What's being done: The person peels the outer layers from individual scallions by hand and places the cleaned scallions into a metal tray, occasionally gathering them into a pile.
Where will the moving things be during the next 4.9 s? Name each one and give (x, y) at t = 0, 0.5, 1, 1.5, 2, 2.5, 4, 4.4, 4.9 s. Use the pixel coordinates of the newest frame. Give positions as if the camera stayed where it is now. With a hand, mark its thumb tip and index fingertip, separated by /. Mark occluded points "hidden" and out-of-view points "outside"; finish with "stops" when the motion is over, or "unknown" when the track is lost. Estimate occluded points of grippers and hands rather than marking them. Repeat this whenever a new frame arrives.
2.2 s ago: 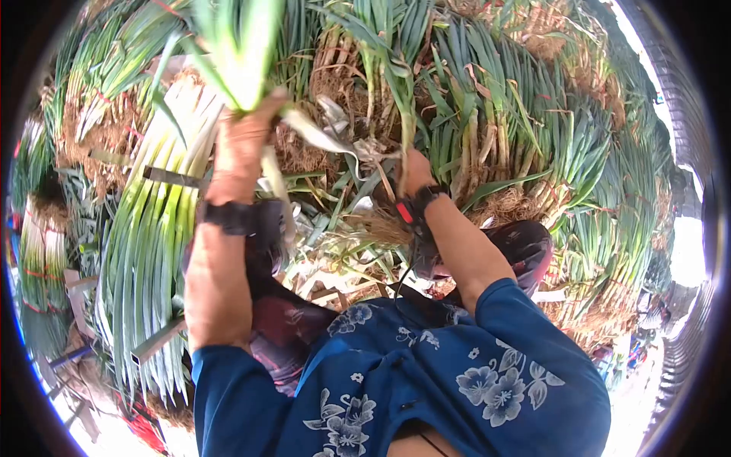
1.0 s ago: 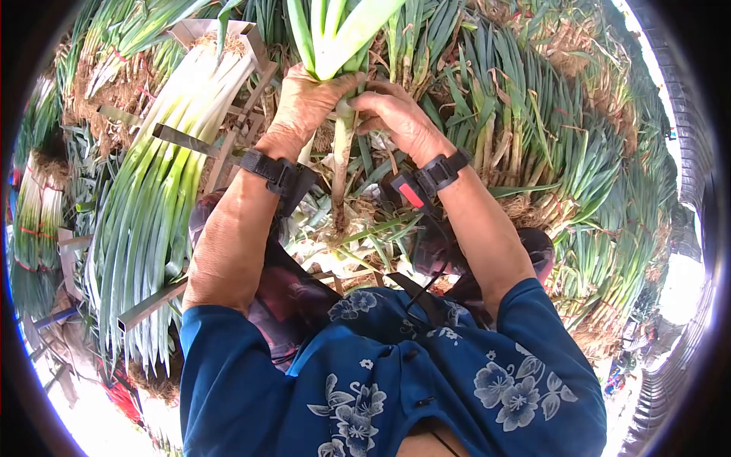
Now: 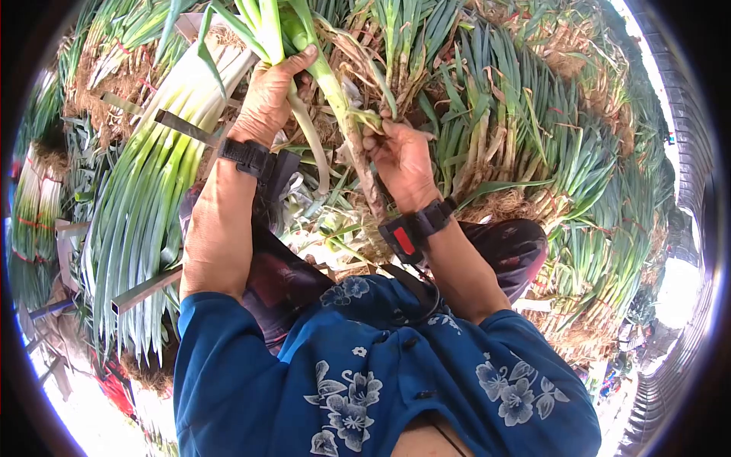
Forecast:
slender scallion: (278, 62) (256, 59) (197, 71) (267, 58) (294, 80) (267, 69) (182, 92) (191, 90) (203, 95)
thick scallion with bushy roots: (331, 89) (308, 90) (249, 75) (317, 83) (328, 90) (302, 66) (219, 77) (235, 74) (245, 97)
dry scallion outer layer: (371, 80) (354, 89) (416, 206) hidden hidden hidden hidden hidden hidden
pale scallion skin: hidden hidden hidden hidden hidden (365, 118) (475, 139) hidden hidden
left hand: (313, 51)/(312, 50) (285, 44)/(280, 49) (216, 40)/(217, 43) (300, 45)/(302, 40) (322, 52)/(337, 47) (276, 22)/(293, 21) (159, 60)/(171, 60) (179, 51)/(186, 52) (192, 57)/(191, 60)
right hand: (387, 120)/(382, 111) (367, 115)/(353, 114) (419, 203)/(417, 195) (332, 96)/(324, 97) (336, 122)/(318, 126) (378, 114)/(362, 107) (482, 130)/(485, 126) (383, 163)/(380, 166) (404, 147)/(396, 149)

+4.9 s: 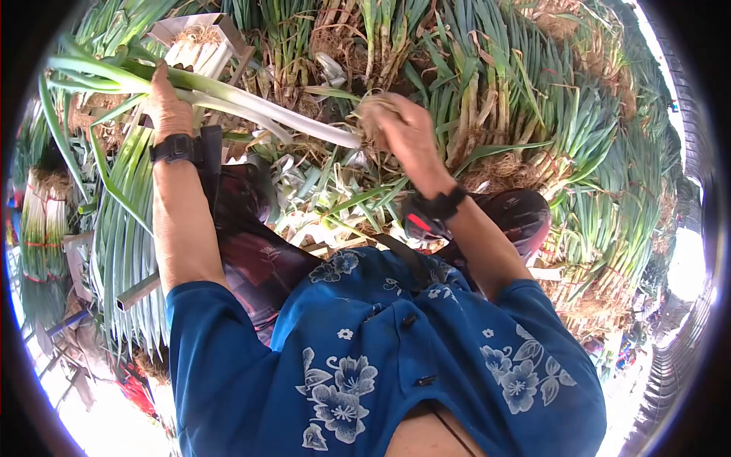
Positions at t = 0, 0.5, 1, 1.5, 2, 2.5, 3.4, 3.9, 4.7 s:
slender scallion: (177, 94) (171, 101) (232, 67) (324, 91) (238, 61) (205, 83) (139, 146) (150, 152) (150, 152)
thick scallion with bushy roots: (211, 88) (212, 115) (260, 76) (315, 51) (237, 31) (233, 66) (428, 20) outside (108, 144)
left hand: (162, 61)/(164, 64) (170, 77)/(175, 79) (220, 22)/(229, 27) (267, 14)/(265, 16) (199, 9)/(211, 14) (207, 41)/(213, 45) (124, 144)/(147, 123) (123, 112)/(142, 121) (107, 172)/(98, 164)
right hand: (371, 112)/(365, 116) (430, 223)/(415, 239) (404, 171)/(393, 181) (453, 216)/(437, 213) (468, 96)/(475, 83) (319, 137)/(317, 119) (427, 113)/(421, 107) (252, 58)/(246, 59) (210, 24)/(213, 19)

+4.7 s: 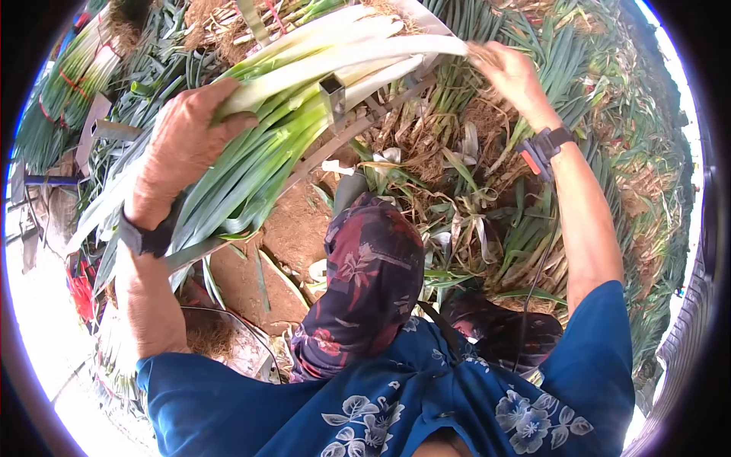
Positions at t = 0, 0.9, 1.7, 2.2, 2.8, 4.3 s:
thick scallion with bushy roots: (280, 80) (301, 97) (295, 115) (304, 110) (288, 115) hidden
left hand: (247, 115)/(235, 87) (302, 113)/(299, 98) (279, 126)/(281, 113) (294, 117)/(281, 116) (254, 77)/(264, 56) (244, 197)/(239, 195)
right hand: (478, 62)/(479, 57) (413, 92)/(409, 78) (390, 65)/(378, 52) (379, 79)/(377, 58) (383, 35)/(382, 28) (342, 92)/(324, 81)

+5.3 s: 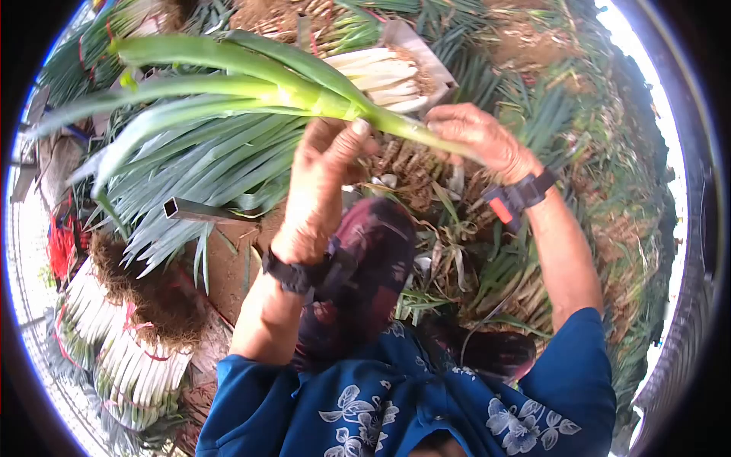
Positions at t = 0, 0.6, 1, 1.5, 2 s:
scallion with a withered leaf tip: (343, 107) (495, 221) (495, 251) (483, 237) (416, 154)
green outer scallion leaf: hidden hidden hidden (513, 236) (524, 286)
left hand: (363, 127)/(365, 126) (509, 229)/(506, 214) (506, 269)/(508, 253) (502, 230)/(498, 225) (438, 127)/(434, 137)
right hand: (434, 126)/(424, 130) (506, 244)/(490, 235) (491, 264)/(480, 253) (492, 250)/(482, 249) (538, 281)/(535, 276)

